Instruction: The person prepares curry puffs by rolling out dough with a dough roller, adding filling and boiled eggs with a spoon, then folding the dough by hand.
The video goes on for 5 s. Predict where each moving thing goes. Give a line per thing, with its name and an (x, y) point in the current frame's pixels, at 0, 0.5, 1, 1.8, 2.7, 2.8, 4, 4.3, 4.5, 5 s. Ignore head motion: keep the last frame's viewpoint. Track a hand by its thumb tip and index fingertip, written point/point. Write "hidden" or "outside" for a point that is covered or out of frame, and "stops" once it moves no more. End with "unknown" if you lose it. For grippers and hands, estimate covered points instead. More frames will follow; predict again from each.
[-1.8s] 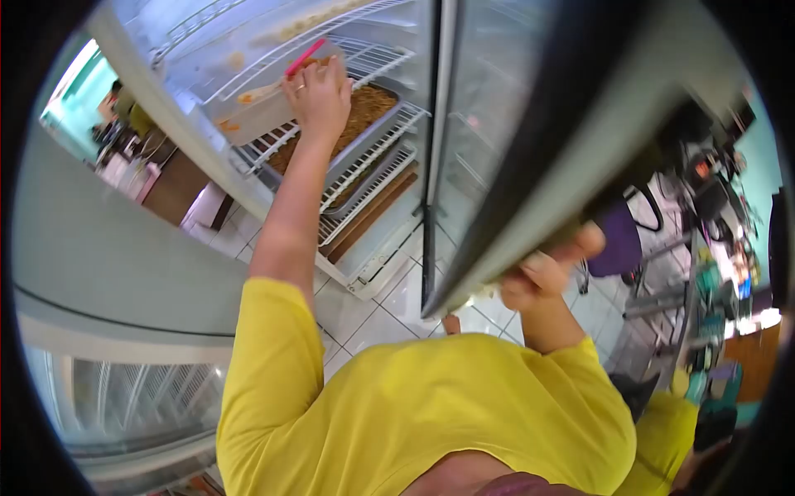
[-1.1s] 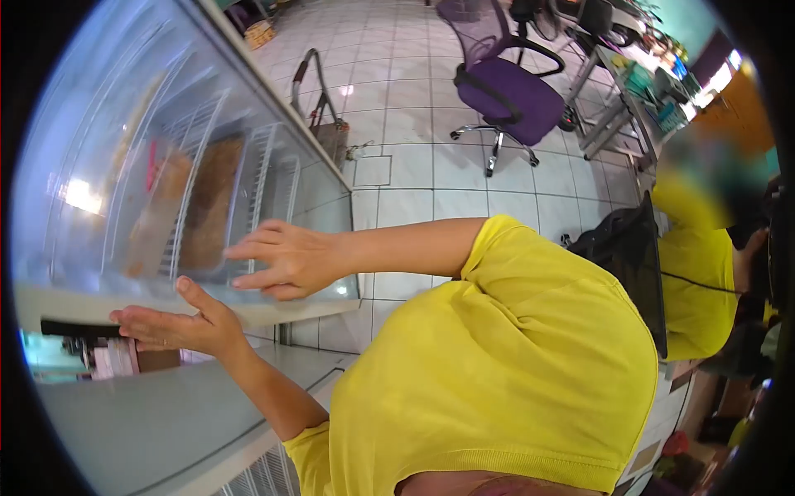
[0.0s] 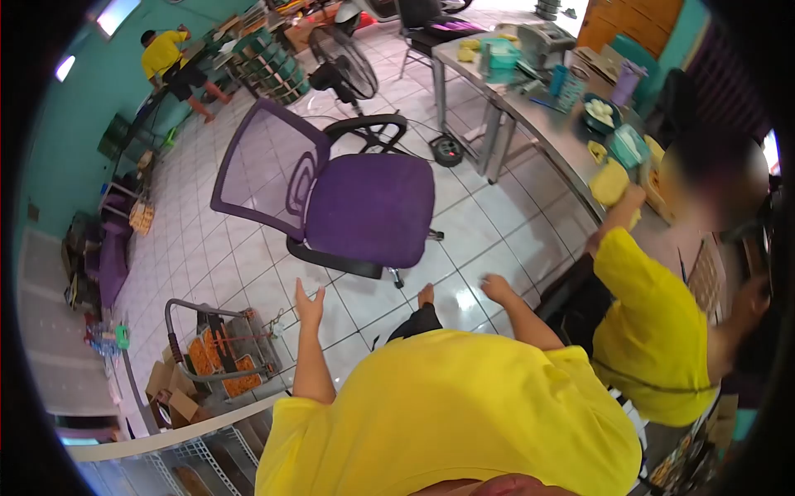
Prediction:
purple office chair: (360, 208) (366, 193) (392, 183) (387, 128) (407, 138) (441, 127) (475, 121) (475, 120) (476, 120) (489, 114)
left hand: (323, 290)/(295, 277) (362, 245)/(324, 254) (385, 266)/(344, 258) (359, 145)/(360, 127) (407, 155)/(402, 142) (415, 150)/(406, 139) (467, 112)/(454, 115) (470, 110)/(456, 114) (470, 110)/(456, 114) (500, 99)/(500, 89)
right hand: (479, 286)/(480, 282) (528, 260)/(529, 260) (553, 154)/(553, 157) (491, 262)/(493, 268) (452, 323)/(449, 333) (580, 251)/(577, 259) (565, 244)/(554, 257) (571, 238)/(562, 251) (570, 240)/(560, 251) (585, 162)/(591, 159)

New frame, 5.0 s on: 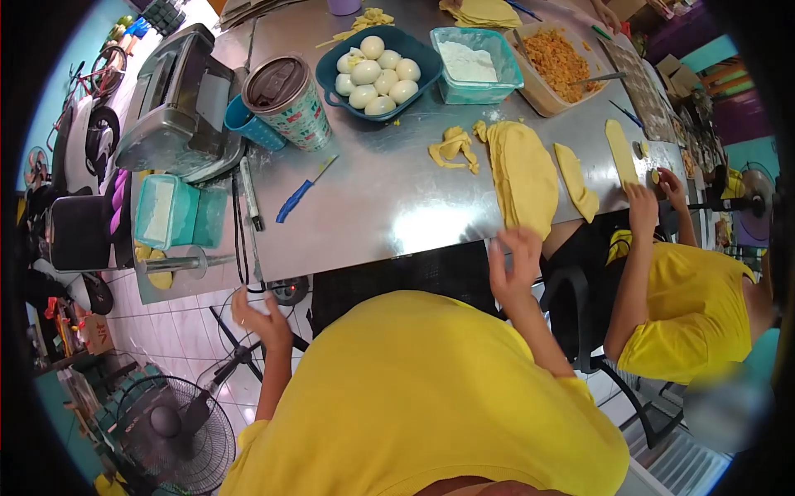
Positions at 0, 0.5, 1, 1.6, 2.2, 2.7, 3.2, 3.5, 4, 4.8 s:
patterned tumbler with brown lid: (288, 103) (288, 103) (301, 96) (278, 48) (261, 47) stops
bunch of dough scraps: (455, 150) (431, 165) (436, 168) (437, 168) (443, 164) (432, 175) (457, 171) (447, 153) (459, 180) (452, 170)
dark teal bowl of boiled eggs: (378, 74) (378, 74) (378, 74) (378, 74) (378, 74) (380, 56) stops
left hand: (265, 294)/(244, 286) (337, 170)/(284, 153) (317, 78)/(251, 39) (290, 23)/outside (405, 119)/(399, 98) (375, 96)/(372, 88) (438, 126)/(436, 104) (422, 112)/(444, 124) (465, 162)/(457, 141) (462, 189)/(462, 184)
right hand: (494, 245)/(499, 231) (407, 175)/(416, 162) (422, 170)/(424, 160) (423, 169)/(424, 161) (434, 162)/(442, 149) (418, 185)/(419, 177) (452, 166)/(458, 149) (449, 137)/(445, 135) (471, 162)/(473, 149) (522, 133)/(519, 124)

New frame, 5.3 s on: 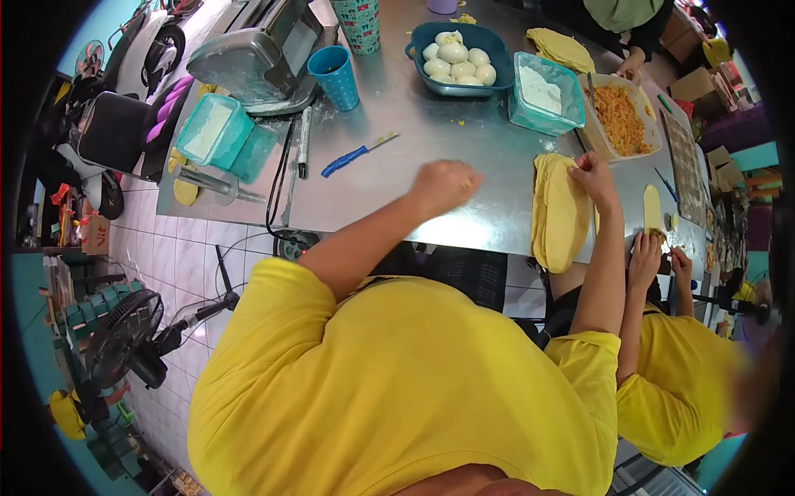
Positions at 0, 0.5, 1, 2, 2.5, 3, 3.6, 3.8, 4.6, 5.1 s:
bunch of dough scraps: (465, 182) (279, 152) (191, 215) (202, 192) (202, 192) (202, 192) hidden hidden hidden hidden
oval dough sheet: (562, 211) (562, 211) (561, 209) (560, 214) (567, 222) (588, 226) (467, 166) stops
blue-handled paring knife: (358, 154) (358, 154) (358, 154) (358, 154) (358, 154) (358, 154) (358, 154) (358, 154) (368, 151) (508, 158)
left hand: (482, 179)/(464, 183) (294, 129)/(289, 151) (171, 208)/(181, 207) (289, 147)/(275, 133) (581, 227)/(586, 200) (598, 212)/(599, 199) (434, 224)/(441, 207) (453, 211)/(462, 187) (357, 162)/(357, 152) (454, 91)/(462, 75)
right hand: (570, 170)/(579, 169) (579, 175)/(583, 176) (578, 173)/(582, 172) (576, 182)/(583, 184) (597, 217)/(595, 216) (633, 209)/(631, 198) (465, 239)/(466, 220) (476, 208)/(481, 185) (426, 179)/(426, 173) (498, 160)/(494, 150)

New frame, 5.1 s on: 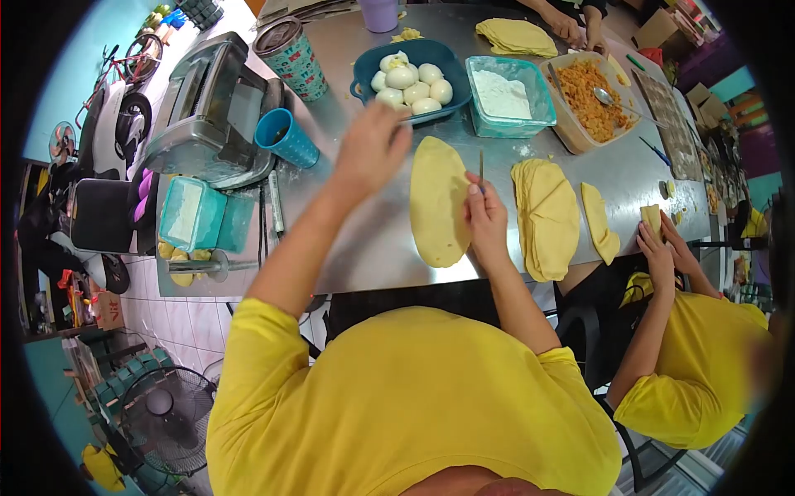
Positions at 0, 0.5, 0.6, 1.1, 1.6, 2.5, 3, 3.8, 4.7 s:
blue-handled paring knife: (481, 180) (499, 185) (499, 187) (482, 184) (389, 223) (390, 204) (371, 201) (365, 210) (358, 215)
peeled boiled egg: hidden (404, 63) (408, 71) (366, 196) (350, 218) (365, 200) (352, 201) stops
left hand: (404, 133)/(409, 111) (406, 92)/(411, 69) (410, 86)/(406, 62) (368, 204)/(360, 180) (360, 225)/(348, 200) (371, 214)/(358, 188) (359, 207)/(347, 191) (356, 202)/(345, 190) (353, 211)/(342, 196)
right hand: (469, 188)/(464, 175) (492, 199)/(506, 173) (492, 199)/(503, 175) (479, 196)/(478, 185) (399, 242)/(398, 230) (393, 224)/(398, 213) (379, 221)/(382, 208) (380, 233)/(377, 222) (368, 233)/(367, 222)

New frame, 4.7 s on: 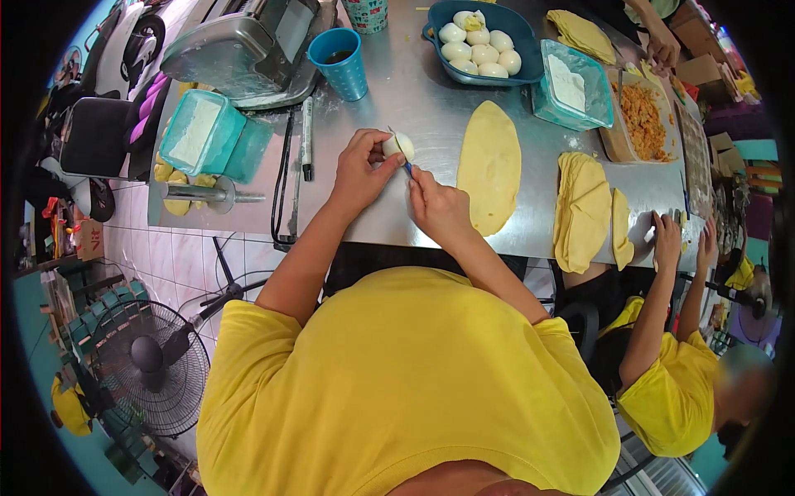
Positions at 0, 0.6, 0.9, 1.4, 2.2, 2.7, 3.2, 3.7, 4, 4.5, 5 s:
blue-handled paring knife: (406, 162) (408, 171) (404, 151) (394, 161) (388, 164) (390, 176) (382, 171) (386, 177) (378, 175) (376, 185) (377, 184)
peeled boiled egg: (397, 148) (377, 148) (376, 148) (374, 152) stops
left hand: (399, 157)/(392, 138) (374, 154)/(368, 139) (378, 151)/(372, 134) (378, 154)/(374, 142) (370, 158)/(366, 146) (369, 158)/(365, 147) (363, 162)/(362, 148) (360, 162)/(358, 152) (359, 163)/(358, 152) (351, 162)/(346, 150) (353, 164)/(347, 151)
right hand: (413, 184)/(414, 173) (419, 194)/(419, 180) (418, 180)/(419, 167) (404, 186)/(404, 174) (401, 190)/(402, 177) (402, 204)/(401, 191) (393, 193)/(394, 182) (397, 200)/(398, 189) (389, 196)/(390, 188) (397, 215)/(392, 197) (396, 211)/(395, 202)

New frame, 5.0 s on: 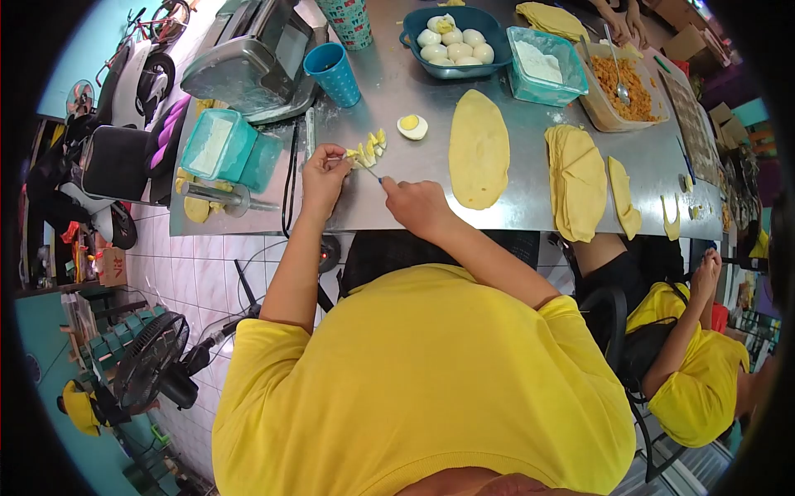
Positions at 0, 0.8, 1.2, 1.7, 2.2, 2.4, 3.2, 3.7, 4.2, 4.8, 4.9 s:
blue-handled paring knife: (375, 176) (382, 179) (532, 156) (526, 165) stops
boiled egg slice: (344, 156) (331, 165) (473, 183) (466, 175) (474, 185) (473, 175) (480, 180) (484, 181) hidden hidden hidden
metal spoon: (619, 74) (619, 74) (619, 74) (619, 74) (619, 74) (619, 74) (619, 74) (619, 74) (619, 74) (613, 53) (617, 69)
left hand: (352, 159)/(345, 149) (328, 163)/(321, 155) (463, 175)/(465, 170) (448, 176)/(451, 160) (345, 161)/(355, 141) (341, 158)/(343, 144) (475, 189)/(479, 175) (479, 194)/(487, 180) (489, 192)/(490, 165) (493, 194)/(493, 163) (494, 192)/(494, 159)
right hand: (394, 197)/(392, 189) (400, 199)/(395, 185) (531, 169)/(535, 156) (478, 190)/(478, 179) (485, 186)/(485, 179) (490, 181)/(489, 170) (490, 193)/(493, 185) (495, 191)/(497, 181) (566, 140)/(571, 129) (602, 66)/(601, 62) (632, 66)/(628, 67)

